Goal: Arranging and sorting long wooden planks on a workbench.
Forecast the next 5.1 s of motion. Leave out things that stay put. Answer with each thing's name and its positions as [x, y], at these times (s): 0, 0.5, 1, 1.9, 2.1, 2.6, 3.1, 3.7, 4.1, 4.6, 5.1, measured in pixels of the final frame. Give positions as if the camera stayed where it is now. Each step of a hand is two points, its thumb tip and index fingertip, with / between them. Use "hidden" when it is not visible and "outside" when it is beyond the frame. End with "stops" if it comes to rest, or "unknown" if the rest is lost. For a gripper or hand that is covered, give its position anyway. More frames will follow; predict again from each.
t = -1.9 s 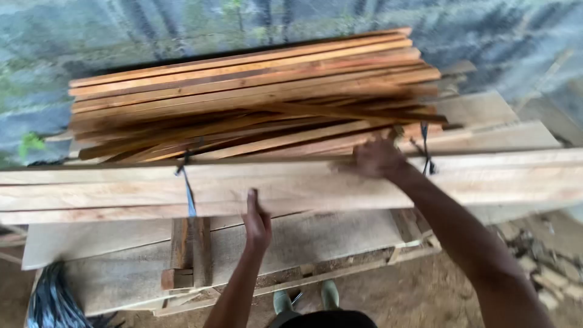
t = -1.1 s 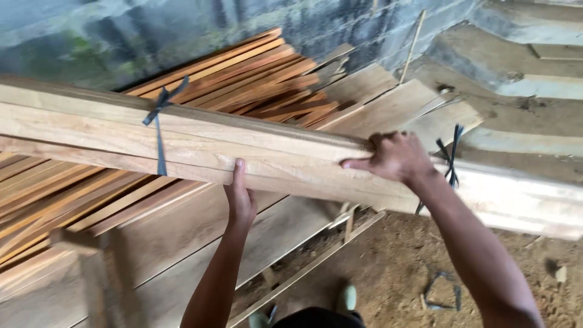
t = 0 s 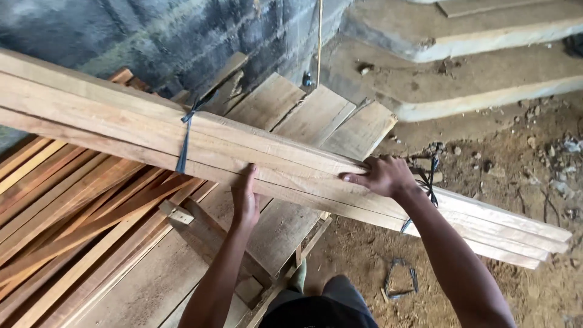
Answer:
tied bundle of pale wooden planks: [296, 171] [324, 149] [335, 148] [336, 142] [338, 139] [336, 138] [338, 140] [348, 156] [346, 150] [339, 146] [335, 139]
left hand: [253, 168]/[253, 162] [289, 131]/[286, 134] [308, 129]/[299, 138] [296, 120]/[281, 129] [288, 122]/[255, 109] [286, 119]/[257, 104] [288, 122]/[261, 107] [290, 132]/[265, 121] [286, 128]/[262, 115] [289, 127]/[266, 118] [281, 126]/[263, 115]
right hand: [346, 178]/[363, 172] [363, 151]/[375, 157] [369, 149]/[376, 161] [365, 143]/[371, 144] [331, 151]/[341, 116] [321, 156]/[321, 116] [322, 156]/[324, 117] [325, 165]/[326, 126] [321, 164]/[322, 124] [319, 159]/[320, 120] [313, 152]/[316, 115]

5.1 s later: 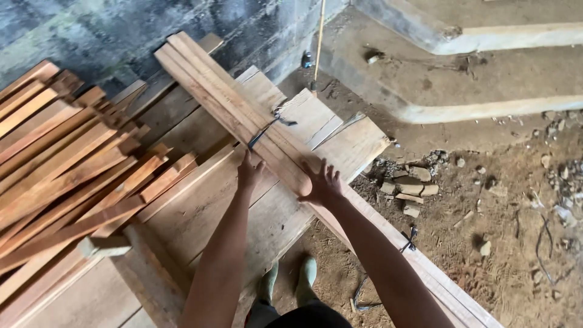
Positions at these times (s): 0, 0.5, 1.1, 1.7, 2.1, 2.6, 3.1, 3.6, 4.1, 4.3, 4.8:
tied bundle of pale wooden planks: [323, 187] [309, 181] stops
thin pale wooden slat: [123, 232] [123, 232] [123, 232] [62, 266] [50, 277] [18, 295] [56, 325] stops
left hand: [265, 161]/[246, 147] [230, 187]/[222, 175] [208, 180]/[217, 166] [210, 168]/[208, 154] [204, 173]/[203, 160] [191, 180]/[187, 164] [124, 228]/[109, 213] outside outside outside outside
right hand: [297, 204]/[303, 159] [270, 181]/[271, 161] [233, 161]/[235, 145] [225, 160]/[219, 150] [208, 169]/[200, 165] [195, 177]/[192, 158] [141, 213]/[130, 191] [72, 303]/[65, 278] outside outside outside

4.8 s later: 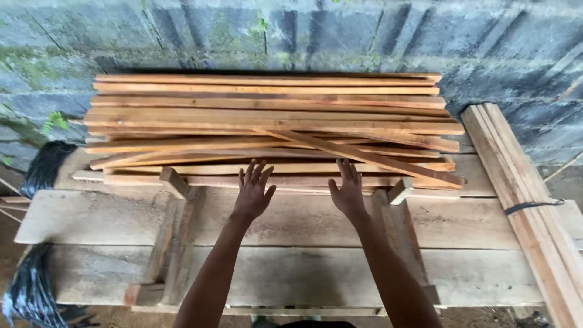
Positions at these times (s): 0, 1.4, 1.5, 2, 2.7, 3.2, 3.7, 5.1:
long orange-brown wooden slat: [271, 126] [267, 120] [266, 116] [266, 109] [270, 108] [267, 109] [268, 115] [272, 184]
left hand: [275, 187]/[271, 167] [222, 141]/[224, 131] [222, 134]/[224, 123] [220, 118]/[216, 100] [222, 121]/[217, 107] [224, 122]/[215, 106] [211, 125]/[206, 109] [223, 193]/[211, 176]
right hand: [330, 178]/[338, 157] [342, 135]/[342, 117] [343, 130]/[346, 112] [329, 124]/[341, 110] [331, 118]/[342, 105] [331, 118]/[342, 106] [340, 118]/[346, 108] [348, 194]/[359, 178]

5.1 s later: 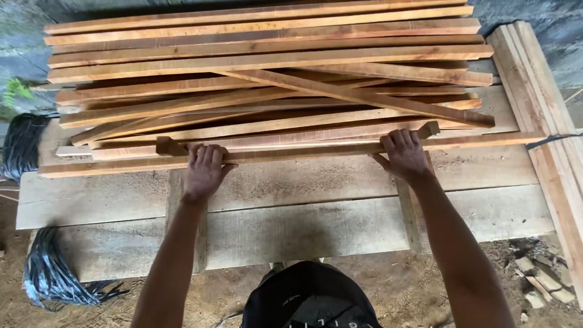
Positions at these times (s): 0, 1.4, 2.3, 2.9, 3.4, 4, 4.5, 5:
long orange-brown wooden slat: [291, 154] [292, 169] [292, 166] [300, 165] [295, 166] [300, 164] [297, 162] [298, 159]
left hand: [236, 167]/[221, 151] [240, 179]/[226, 167] [245, 176]/[240, 162] [257, 173]/[244, 165] [256, 172]/[242, 162] [260, 170]/[246, 158] [291, 172]/[288, 152] [252, 162]/[247, 151]
right hand: [372, 156]/[383, 138] [361, 171]/[368, 158] [351, 167]/[358, 153] [339, 169]/[356, 154] [339, 169]/[353, 154] [338, 166]/[353, 147] [288, 167]/[290, 152] [332, 160]/[336, 145]

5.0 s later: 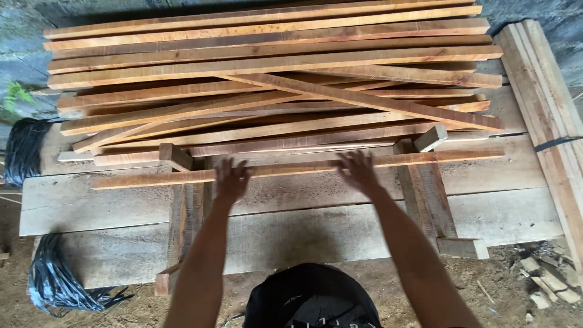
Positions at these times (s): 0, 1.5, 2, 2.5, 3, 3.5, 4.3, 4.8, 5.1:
long orange-brown wooden slat: [299, 168] [298, 173] [299, 169] [297, 181] stops
long yellow-orange wooden slat: [275, 65] [275, 65] [275, 65] [275, 65] [275, 65] [270, 58] [269, 57] [273, 77] [280, 99]
left hand: [251, 172]/[246, 160] [236, 176]/[227, 172] [236, 170]/[225, 163] [226, 149]/[225, 137] [211, 130]/[208, 116] [207, 93]/[196, 73] [212, 90]/[200, 73] [209, 103]/[200, 81] [206, 118]/[195, 101]
right hand: [334, 169]/[337, 153] [355, 161]/[368, 163] [355, 153]/[363, 158] [351, 132]/[355, 128] [364, 108]/[368, 100] [358, 80]/[363, 69] [354, 79]/[360, 58] [366, 89]/[370, 71] [375, 104]/[384, 84]

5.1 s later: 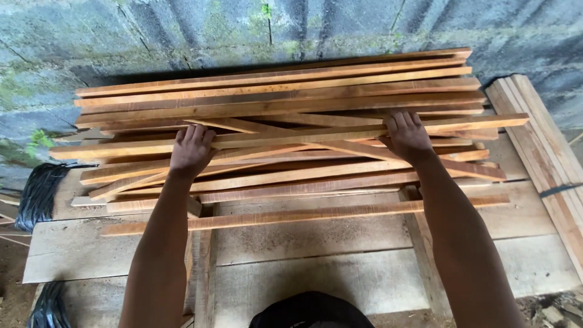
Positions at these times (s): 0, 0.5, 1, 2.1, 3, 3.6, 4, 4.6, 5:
long yellow-orange wooden slat: [293, 138] [309, 191] [306, 224] [308, 226] [311, 213] [305, 209] [302, 213] [304, 220] [307, 218]
left hand: [220, 151]/[211, 136] [216, 177]/[214, 171] [234, 220]/[217, 201] [244, 223]/[233, 208] [245, 216]/[236, 204] [266, 218]/[254, 203] [267, 219]/[253, 204] [255, 214]/[249, 200] [262, 216]/[254, 205]
right hand: [380, 139]/[388, 122] [399, 169]/[399, 156] [380, 203]/[390, 184] [374, 214]/[381, 197] [372, 207]/[376, 195] [345, 212]/[355, 196] [350, 211]/[354, 193] [359, 208]/[364, 196] [352, 212]/[356, 198]

